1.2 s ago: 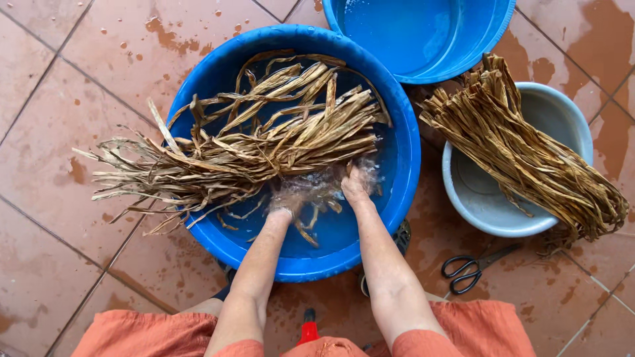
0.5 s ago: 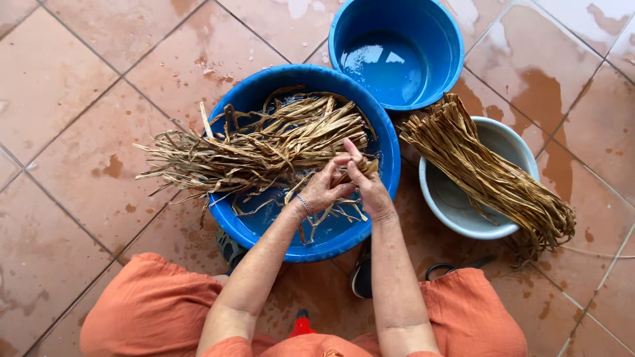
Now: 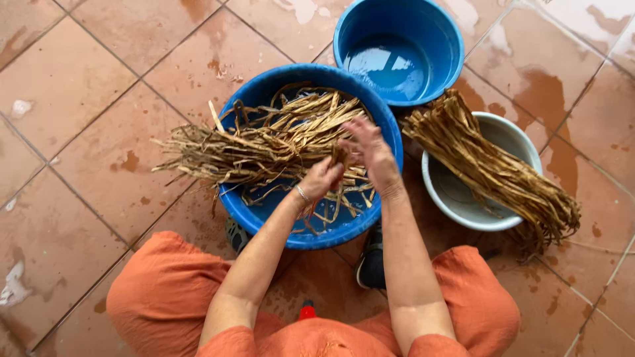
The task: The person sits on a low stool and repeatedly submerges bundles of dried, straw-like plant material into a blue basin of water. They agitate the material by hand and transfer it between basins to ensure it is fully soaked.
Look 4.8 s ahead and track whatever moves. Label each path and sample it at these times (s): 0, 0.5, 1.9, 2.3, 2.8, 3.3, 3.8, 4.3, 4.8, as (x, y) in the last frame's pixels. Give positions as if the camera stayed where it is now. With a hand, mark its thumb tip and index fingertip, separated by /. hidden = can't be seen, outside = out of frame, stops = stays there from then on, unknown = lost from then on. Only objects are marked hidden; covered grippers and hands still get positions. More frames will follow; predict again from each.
small bunch of dried plant stalks: (335, 165) (326, 160) (221, 137) (191, 129) (256, 110) (490, 164) (480, 164) hidden hidden
left hand: (342, 163)/(347, 163) (337, 143)/(340, 138) (124, 63)/(157, 81) (77, 68)/(111, 82) (156, 41)/(183, 53) (415, 108)/(411, 117) (331, 152)/(332, 150) (318, 200)/(319, 191) (324, 182)/(322, 181)
right hand: (365, 126)/(349, 118) (347, 144)/(343, 133) (278, 183)/(286, 182) (287, 181)/(293, 181) (346, 135)/(352, 139) (559, 210)/(563, 206) (490, 183)/(495, 177) (342, 185)/(344, 193) (348, 181)/(344, 179)

